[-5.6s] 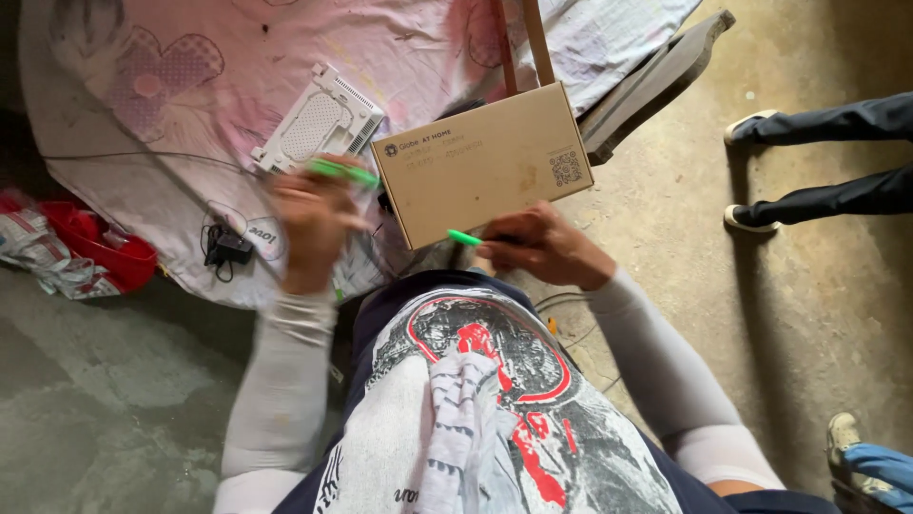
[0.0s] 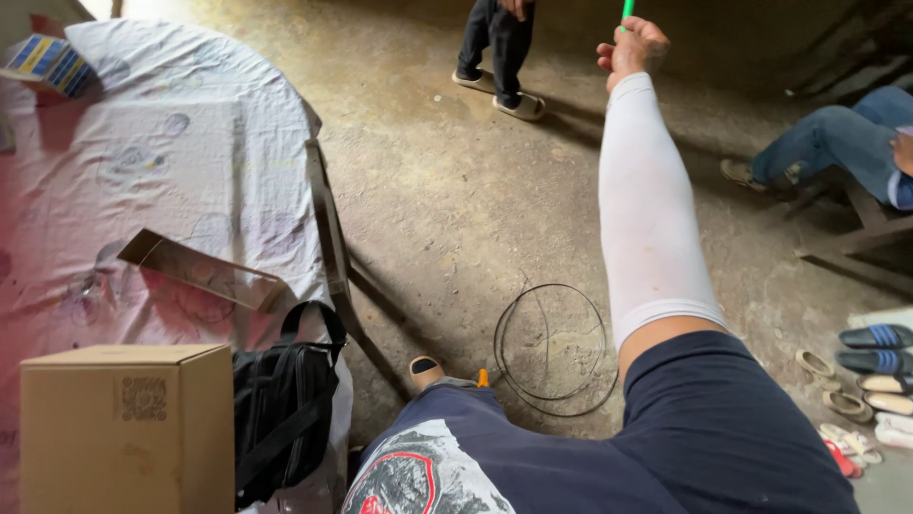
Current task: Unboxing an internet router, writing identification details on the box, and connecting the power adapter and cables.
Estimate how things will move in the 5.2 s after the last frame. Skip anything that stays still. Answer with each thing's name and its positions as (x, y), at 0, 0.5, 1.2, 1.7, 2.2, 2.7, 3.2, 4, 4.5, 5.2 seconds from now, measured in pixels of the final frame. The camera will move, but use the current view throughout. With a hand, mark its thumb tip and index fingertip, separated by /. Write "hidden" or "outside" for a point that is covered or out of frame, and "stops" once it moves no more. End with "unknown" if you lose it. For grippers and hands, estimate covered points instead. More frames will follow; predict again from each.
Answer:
brown cardboard router box: (128, 428) (96, 485) outside outside outside (60, 333) (68, 370) outside stops
left hand: (218, 479)/(239, 438) outside/(129, 494) outside outside outside (152, 316)/(158, 345) (170, 350)/(179, 366) outside outside outside

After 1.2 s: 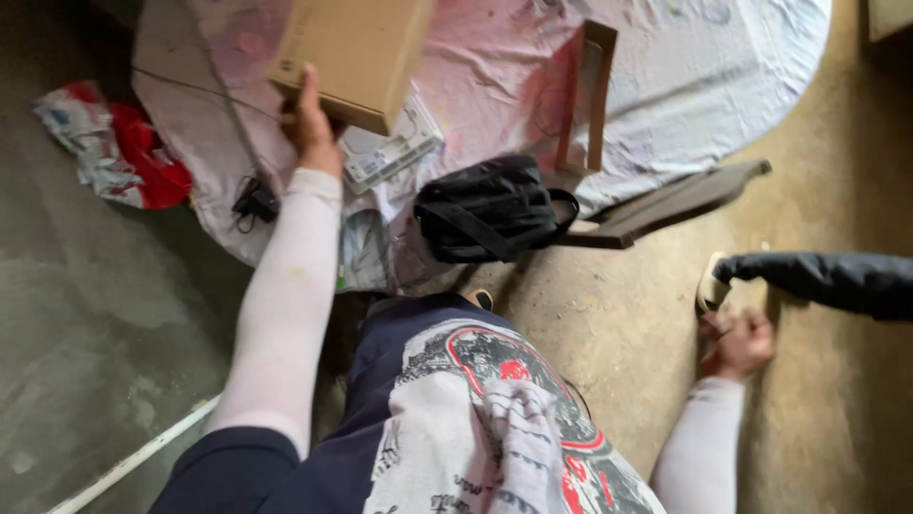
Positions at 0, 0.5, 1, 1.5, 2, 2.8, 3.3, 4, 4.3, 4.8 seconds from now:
brown cardboard router box: (354, 54) (339, 4) (361, 11) (492, 44) (462, 59) (363, 93) stops
black power adapter with cord: (257, 201) (257, 201) (257, 201) (257, 201) (257, 201) (257, 201) (257, 201) (213, 211) (188, 208) (141, 171)
fiber cable with green connector: hidden (342, 289) (342, 289) (342, 289) (342, 289) (276, 288) (224, 275) (291, 247) (242, 304) (242, 304)
left hand: (310, 70)/(307, 70) (303, 38)/(285, 25) (322, 25)/(325, 26) (477, 97)/(444, 107) (449, 118)/(429, 128) (300, 281)/(287, 283) (295, 271)/(285, 272) (238, 234)/(230, 208) (217, 210)/(206, 197) (140, 217)/(142, 168)
right hand: (740, 310)/(744, 307) (595, 387)/(594, 386) (569, 389)/(573, 384) (537, 444)/(539, 437) (579, 363)/(579, 354) (446, 296)/(445, 284) (271, 279)/(245, 260) (327, 259)/(323, 259) (222, 244)/(229, 207) (182, 157)/(169, 160)

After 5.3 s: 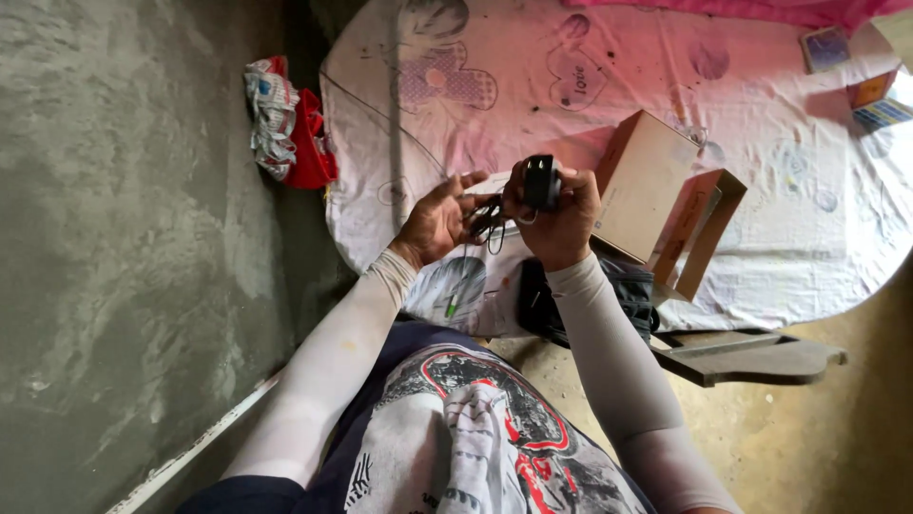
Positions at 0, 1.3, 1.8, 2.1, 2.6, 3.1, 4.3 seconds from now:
black power adapter with cord: (538, 183) (736, 150) (691, 87) (657, 39) outside (411, 7) outside
left hand: (448, 173)/(485, 176) (361, 198)/(358, 194) (276, 234)/(270, 243) (287, 253)/(288, 264) (297, 249)/(295, 225) (361, 301)/(363, 281) (339, 289)/(340, 281)
right hand: (569, 168)/(533, 168) (773, 155)/(749, 155) unknown

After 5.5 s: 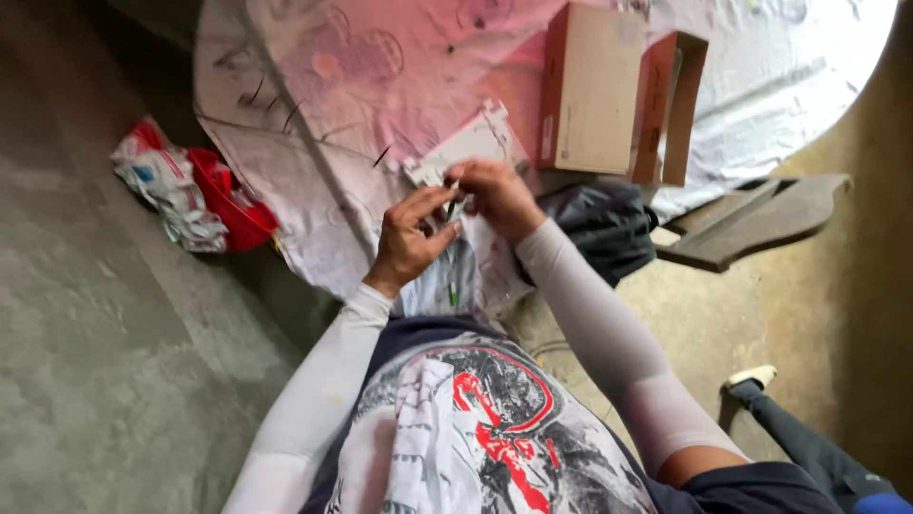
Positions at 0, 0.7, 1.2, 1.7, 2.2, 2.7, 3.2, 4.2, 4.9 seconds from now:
white router: (468, 150) (466, 160) (469, 159) (467, 154) (449, 217) (398, 268) (385, 266) (387, 264) (389, 250)
black power adapter with cord: (451, 200) (404, 118) (413, 108) (357, 120) (375, 164) (299, 283) (343, 271) (313, 264) (313, 264)
left hand: (454, 224)/(452, 193) (443, 184)/(404, 159) (469, 178)/(411, 163) (470, 162)/(427, 165) (418, 248)/(408, 206) (371, 303)/(354, 264) (353, 303)/(336, 260) (354, 285)/(342, 248) (358, 274)/(344, 233)
right hand: (458, 168)/(450, 176) (522, 158)/(524, 152) (514, 154)/(516, 150) (512, 154)/(514, 148) (479, 154)/(482, 144) (428, 222)/(428, 209) (450, 229)/(446, 213) (480, 234)/(464, 213) (476, 236)/(460, 190)

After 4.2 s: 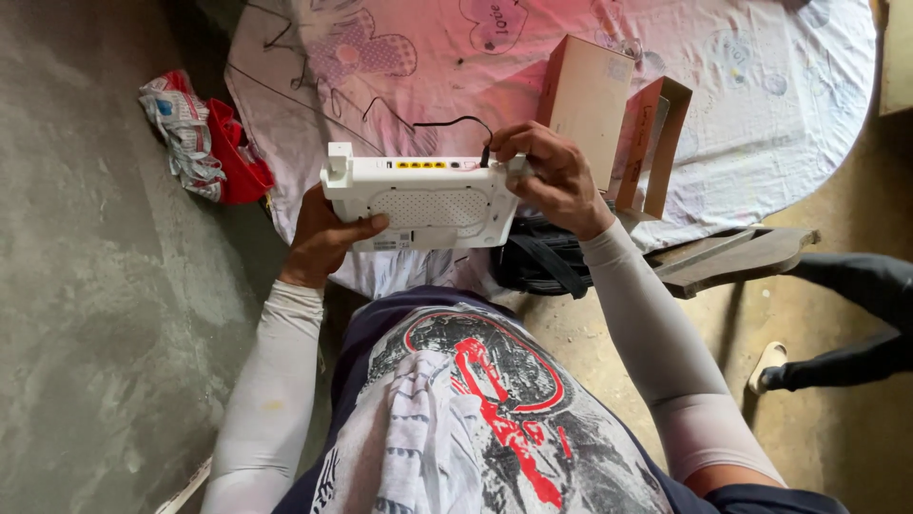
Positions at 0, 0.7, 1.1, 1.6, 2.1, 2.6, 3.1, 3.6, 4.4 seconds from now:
white router: (424, 201) (427, 190) (433, 173) (401, 138) (420, 166) (409, 163) (301, 138) (288, 158) (371, 249)
fiber cable with green connector: (467, 273) (467, 273) (467, 273) (467, 273) (467, 273) (467, 273) (467, 273) (436, 241) (532, 102)
left hand: (386, 221)/(380, 189) (392, 210)/(385, 174) (408, 178)/(397, 148) (355, 145)/(353, 120) (375, 161)/(375, 143) (371, 170)/(365, 146) (270, 162)/(256, 141) (244, 181)/(228, 156) (307, 265)/(308, 237)
right hand: (515, 182)/(504, 162) (509, 188)/(503, 142) (439, 242)/(456, 161) (468, 177)/(474, 160) (429, 204)/(428, 195) (423, 203)/(435, 194) (478, 186)/(483, 177) (434, 285)/(433, 281) (537, 115)/(538, 109)

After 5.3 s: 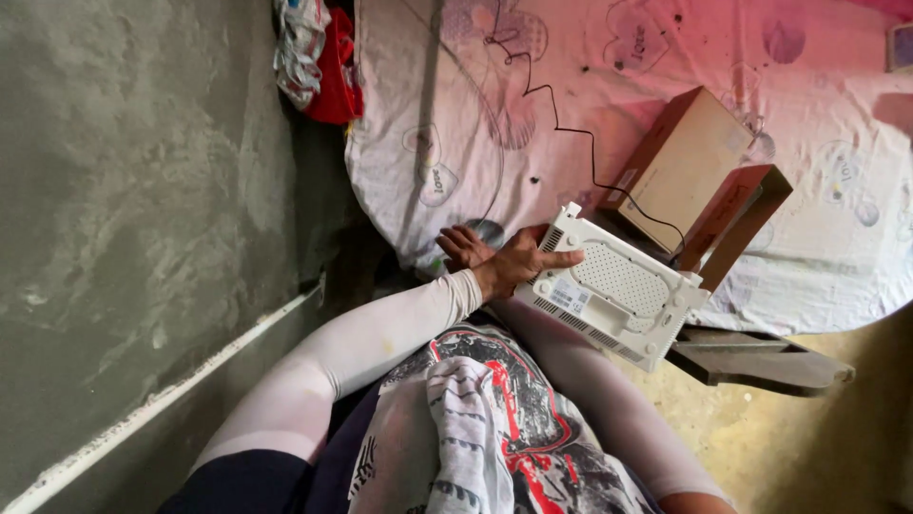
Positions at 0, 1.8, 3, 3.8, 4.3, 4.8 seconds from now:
white router: (611, 286) (430, 114) (456, 126) (473, 135) (485, 139) (491, 142)
fiber cable with green connector: (478, 228) (692, 24) (445, 176) (458, 185) (468, 188) (475, 185)
left hand: (576, 255)/(579, 243) (331, 102)/(360, 88) (392, 108)/(405, 95) (413, 113)/(426, 102) (424, 118)/(435, 105) (432, 121)/(442, 111)
right hand: (446, 265)/(436, 240) (817, 11)/outside (469, 181)/(466, 167) (468, 189)/(468, 176) (475, 192)/(474, 178) (480, 195)/(484, 183)

